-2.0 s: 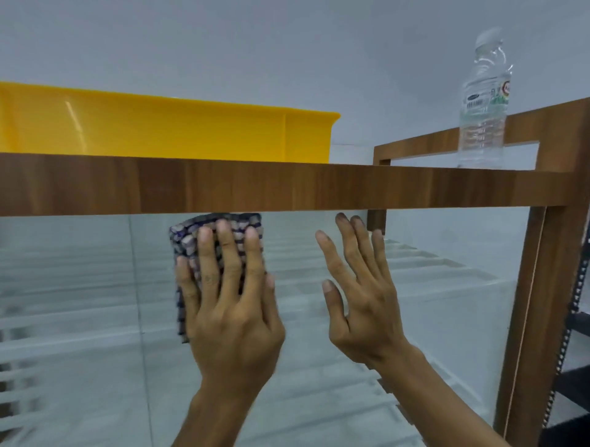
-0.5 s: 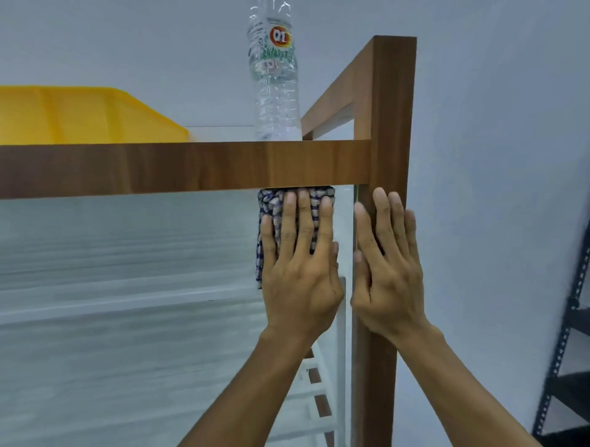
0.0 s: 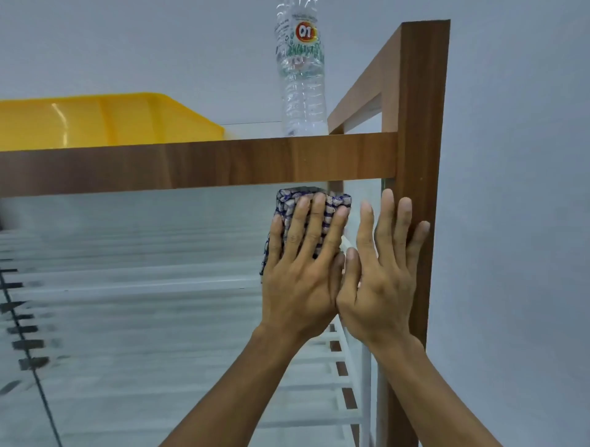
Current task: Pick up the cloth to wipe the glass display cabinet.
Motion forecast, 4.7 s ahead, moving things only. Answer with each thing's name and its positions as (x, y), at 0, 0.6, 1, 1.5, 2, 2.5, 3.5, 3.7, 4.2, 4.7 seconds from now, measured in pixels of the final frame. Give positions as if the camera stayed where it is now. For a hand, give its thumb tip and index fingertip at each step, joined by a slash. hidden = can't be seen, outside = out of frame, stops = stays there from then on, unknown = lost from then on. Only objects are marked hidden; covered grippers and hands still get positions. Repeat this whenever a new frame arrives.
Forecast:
blue and white checkered cloth: (305, 230) (105, 230) outside (79, 251) (274, 231) (338, 231) (228, 273) (158, 270) outside (37, 313)
left hand: (338, 247)/(334, 205) (140, 247)/(126, 203) (11, 255)/outside (115, 262)/(100, 223) (308, 250)/(302, 204) (374, 263)/(377, 217) (265, 297)/(263, 255) (196, 289)/(184, 248) (36, 288)/outside (80, 317)/(43, 283)
right hand: (357, 242)/(376, 200) (155, 245)/(161, 202) (104, 256)/(99, 207) (133, 257)/(125, 216) (325, 243)/(334, 201) (391, 258)/(402, 216) (268, 297)/(289, 250) (208, 285)/(225, 244) (92, 302)/(77, 261) (105, 324)/(101, 284)

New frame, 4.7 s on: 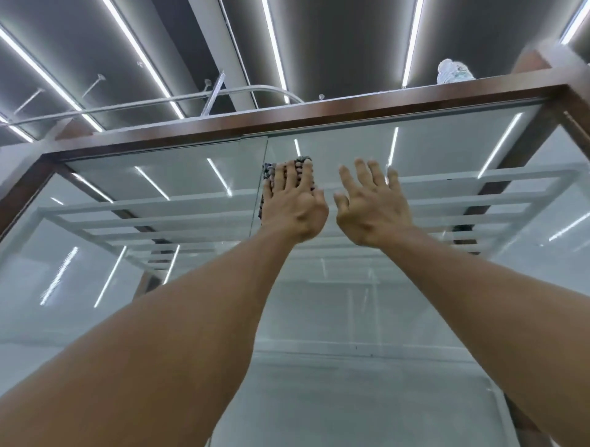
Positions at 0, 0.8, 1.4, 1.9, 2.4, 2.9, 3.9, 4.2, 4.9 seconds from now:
blue and white checkered cloth: (287, 183) (517, 171) (547, 182) (431, 181) (294, 192) (265, 219) (473, 204) (577, 191) (525, 219)
left hand: (318, 185)/(307, 156) (562, 182)/(554, 145) outside (472, 191)/(462, 156) (321, 198)/(313, 167) (288, 228)/(282, 192) (520, 217)/(511, 174) outside (576, 238)/(574, 193)
right hand: (338, 188)/(343, 160) (589, 188)/(587, 152) outside (479, 198)/(486, 166) (336, 202)/(337, 171) (319, 214)/(321, 182) (570, 246)/(572, 204) outside outside

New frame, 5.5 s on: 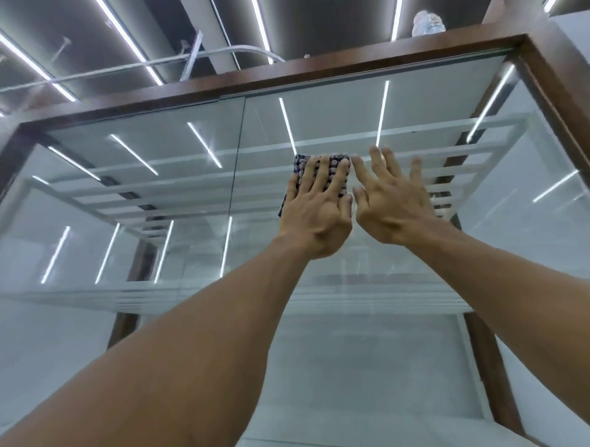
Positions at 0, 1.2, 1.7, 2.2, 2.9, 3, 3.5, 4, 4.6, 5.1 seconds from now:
blue and white checkered cloth: (316, 182) (387, 202) (499, 192) (540, 209) (330, 213) (298, 214) (200, 259) (274, 253) (449, 257) (578, 231)
left hand: (346, 190)/(342, 155) (425, 216)/(418, 173) (546, 213)/(548, 168) (586, 242)/outside (359, 232)/(356, 190) (325, 231)/(321, 190) (233, 270)/(226, 225) (302, 274)/(298, 225) (496, 291)/(492, 234) outside
right hand: (356, 186)/(357, 149) (435, 213)/(434, 174) (576, 255)/(582, 210) outside (370, 243)/(371, 202) (334, 241)/(336, 201) (269, 244)/(276, 203) (322, 271)/(324, 227) (514, 261)/(510, 213) outside

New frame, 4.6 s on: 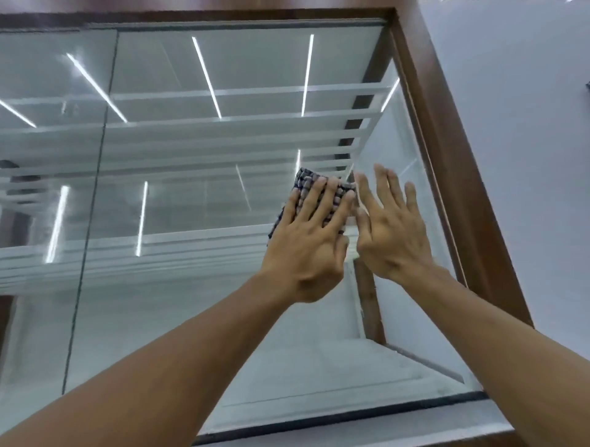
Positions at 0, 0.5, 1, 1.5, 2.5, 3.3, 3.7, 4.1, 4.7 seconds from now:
blue and white checkered cloth: (313, 206) (407, 183) (323, 210) (165, 219) (239, 227) (420, 230) (317, 245) (184, 244) (68, 310)
left hand: (344, 232)/(346, 186) (437, 206)/(441, 167) (351, 240)/(354, 194) (197, 239)/(191, 193) (274, 248)/(264, 200) (454, 264)/(463, 223) (344, 276)/(346, 229) (214, 268)/(211, 218) (109, 330)/(98, 276)
right hand: (361, 208)/(364, 169) (426, 248)/(442, 210) (374, 249)/(386, 212) (210, 242)/(216, 198) (317, 254)/(320, 212) (433, 305)/(453, 266) (369, 292)/(378, 247) (223, 272)/(231, 228) (141, 297)/(149, 249)

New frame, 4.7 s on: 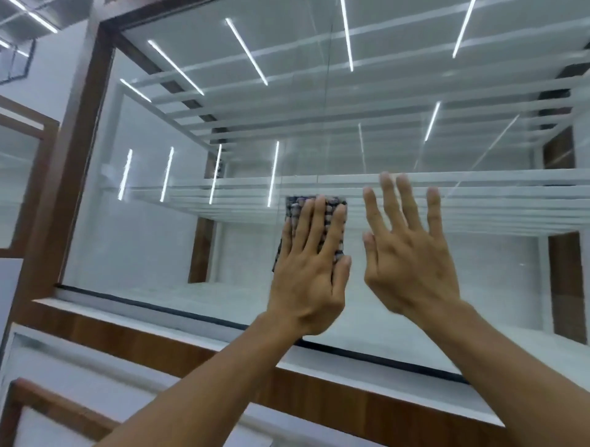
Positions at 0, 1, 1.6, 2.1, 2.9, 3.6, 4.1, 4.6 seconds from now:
blue and white checkered cloth: (311, 231) outside outside (490, 225) (324, 258) outside outside outside
left hand: (341, 254)/(332, 206) outside outside (530, 260)/(531, 203) (354, 284)/(347, 234) outside outside outside
right hand: (369, 230)/(375, 186) outside outside (544, 256)/(559, 200) (381, 254)/(387, 207) outside outside outside

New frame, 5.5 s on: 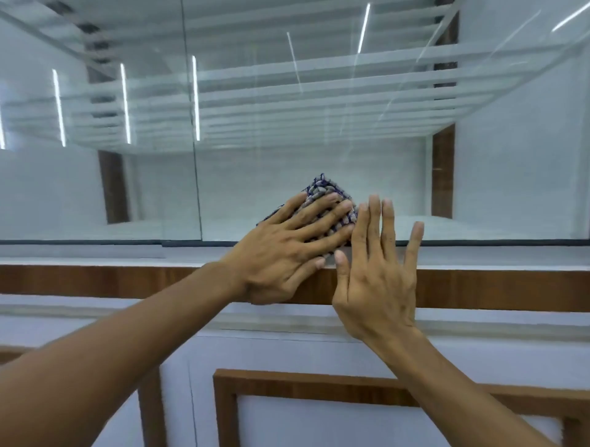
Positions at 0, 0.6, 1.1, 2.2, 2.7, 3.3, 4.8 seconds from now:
blue and white checkered cloth: (314, 212) (162, 187) (170, 186) outside outside outside outside
left hand: (323, 253)/(349, 217) (188, 203)/(169, 158) (201, 205)/(186, 160) outside outside outside outside
right hand: (344, 247)/(369, 204) (223, 235)/(230, 187) (203, 200)/(208, 160) outside outside outside outside

